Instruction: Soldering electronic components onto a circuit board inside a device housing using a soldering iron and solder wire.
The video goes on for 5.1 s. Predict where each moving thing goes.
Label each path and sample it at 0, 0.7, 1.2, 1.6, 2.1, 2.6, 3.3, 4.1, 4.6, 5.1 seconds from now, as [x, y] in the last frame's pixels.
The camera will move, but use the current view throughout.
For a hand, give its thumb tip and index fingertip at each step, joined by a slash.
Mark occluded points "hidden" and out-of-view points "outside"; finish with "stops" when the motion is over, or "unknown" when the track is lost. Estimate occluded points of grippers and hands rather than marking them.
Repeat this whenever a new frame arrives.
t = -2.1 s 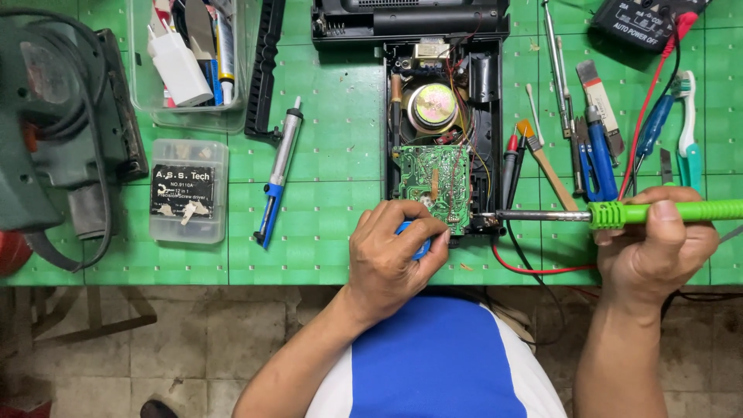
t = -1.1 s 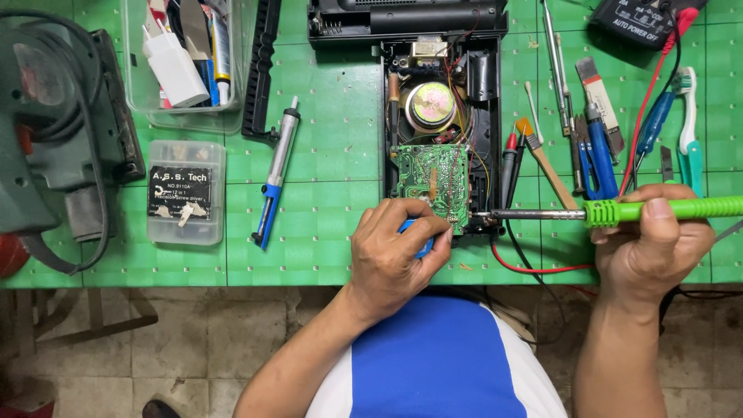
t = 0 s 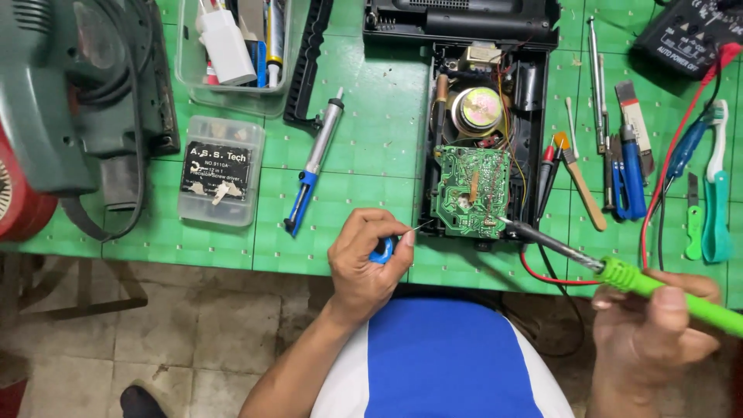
green-handled soldering iron: [633, 280] [596, 269] [594, 265] [591, 262] [590, 261] [589, 261] [590, 260] [591, 260] [603, 258] [598, 254]
blue solder wire spool: [381, 248] [398, 240] [400, 238] [399, 237] [399, 237] [399, 237] [399, 237] [399, 237] [397, 233] [399, 224]
left hand: [410, 233]/[406, 231] [424, 223]/[420, 223] [425, 219]/[422, 221] [424, 219]/[420, 221] [423, 219]/[420, 221] [424, 218]/[420, 220] [424, 218]/[420, 220] [423, 219]/[420, 221] [423, 217]/[419, 219] [426, 207]/[423, 209]
right hand: [664, 290]/[656, 285] [625, 279]/[627, 274] [625, 274]/[625, 268] [621, 268]/[622, 263] [619, 268]/[621, 261] [621, 267]/[622, 262] [621, 265]/[621, 260] [622, 266]/[622, 261] [636, 266]/[637, 259] [630, 258]/[629, 252]

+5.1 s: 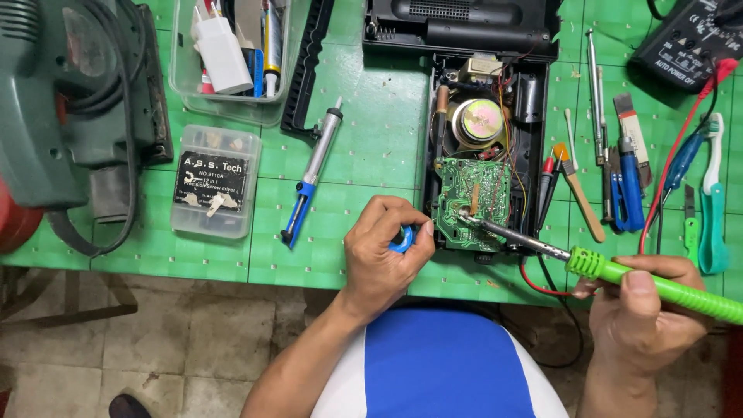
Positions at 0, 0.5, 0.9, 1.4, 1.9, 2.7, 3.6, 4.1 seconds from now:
green-handled soldering iron: [599, 267] [593, 266] [592, 267] [591, 267] [615, 269] [677, 251] [668, 251] [670, 252]
blue solder wire spool: [401, 238] [404, 241] [405, 241] [404, 241] [402, 241] [442, 264] [455, 258] [452, 253]
left hand: [428, 221]/[425, 223] [430, 225]/[427, 225] [430, 225]/[427, 225] [429, 223]/[426, 225] [429, 222]/[426, 224] [460, 255]/[457, 249] [463, 257]/[461, 240] [463, 258]/[461, 241]
right hand: [632, 273]/[630, 266] [624, 272]/[623, 267] [623, 273]/[622, 266] [623, 275]/[623, 268] [650, 281]/[648, 273] [718, 268]/[690, 260] [709, 265]/[683, 257] [713, 267]/[684, 258]

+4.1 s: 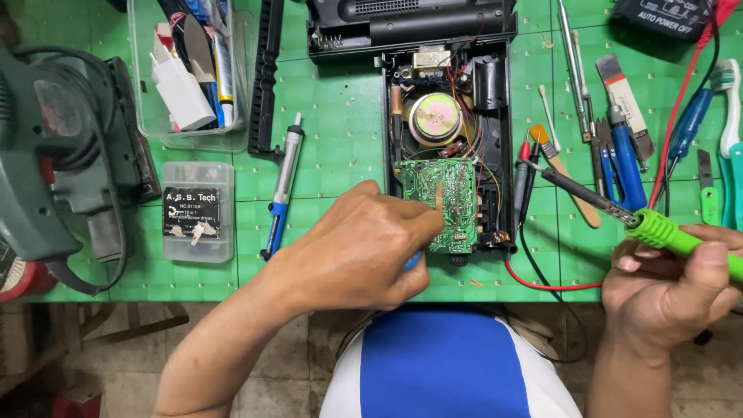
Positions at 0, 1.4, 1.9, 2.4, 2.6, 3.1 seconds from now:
green-handled soldering iron: [664, 232] outside outside outside stops
blue solder wire spool: [411, 259] [332, 229] [342, 219] [335, 223] stops
left hand: [413, 265]/[408, 249] [342, 211]/[341, 214] [363, 203]/[342, 184] [364, 211]/[338, 186] [366, 224]/[336, 195] [347, 231]/[313, 203]
right hand: [713, 248]/[686, 237] outside outside [691, 214]/[695, 196] [637, 211]/[638, 197] [727, 218]/[729, 207]

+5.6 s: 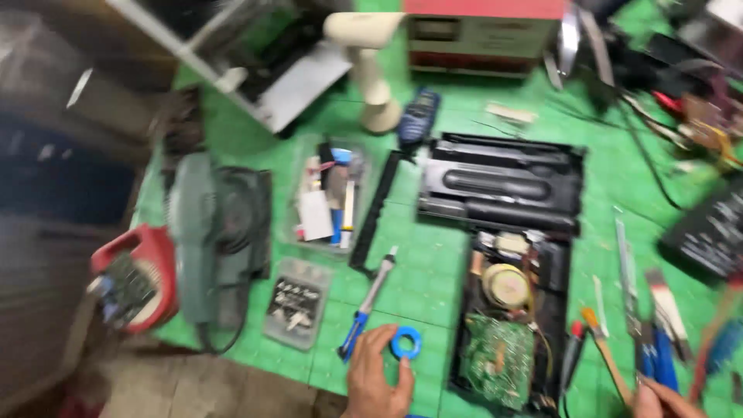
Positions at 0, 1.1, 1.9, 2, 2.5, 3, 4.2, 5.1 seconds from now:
small metal precision screwdriver: [650, 367] [650, 367] [650, 367] [650, 367] [650, 367] [650, 367] [650, 367] [702, 364]
small wooden-handled brush: [605, 354] [605, 354] [605, 354] [605, 354] [605, 354] [605, 354] [649, 358] [649, 354]
left hand: [403, 357]/[392, 328] [390, 341]/[390, 314] [446, 321]/[432, 295] [442, 318]/[428, 292] [441, 317]/[427, 291] [442, 317]/[431, 294] [440, 318]/[429, 293] [439, 317]/[424, 291]
right hand: [650, 408]/[638, 377] [717, 406]/[705, 377] outside outside [587, 381]/[624, 394] [575, 380]/[606, 397] [638, 375]/[648, 371] [701, 352]/[714, 353]

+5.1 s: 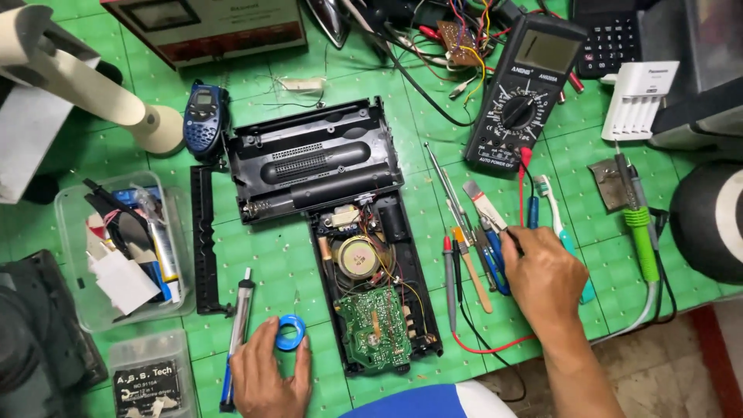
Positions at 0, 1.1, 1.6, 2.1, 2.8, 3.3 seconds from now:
small metal precision screwdriver: [512, 240] [464, 281] [447, 289] [437, 304] [440, 334] [420, 342]
left hand: [303, 336]/[273, 323] [424, 282]/[428, 266] [441, 276]/[444, 269] [438, 293]/[431, 259] [399, 333]/[398, 338] [321, 370]/[306, 355]
right hand: [504, 235]/[511, 231] [470, 282]/[460, 285] [452, 300]/[450, 310] [445, 307]/[436, 313] [453, 337]/[449, 324] [424, 338]/[423, 330]

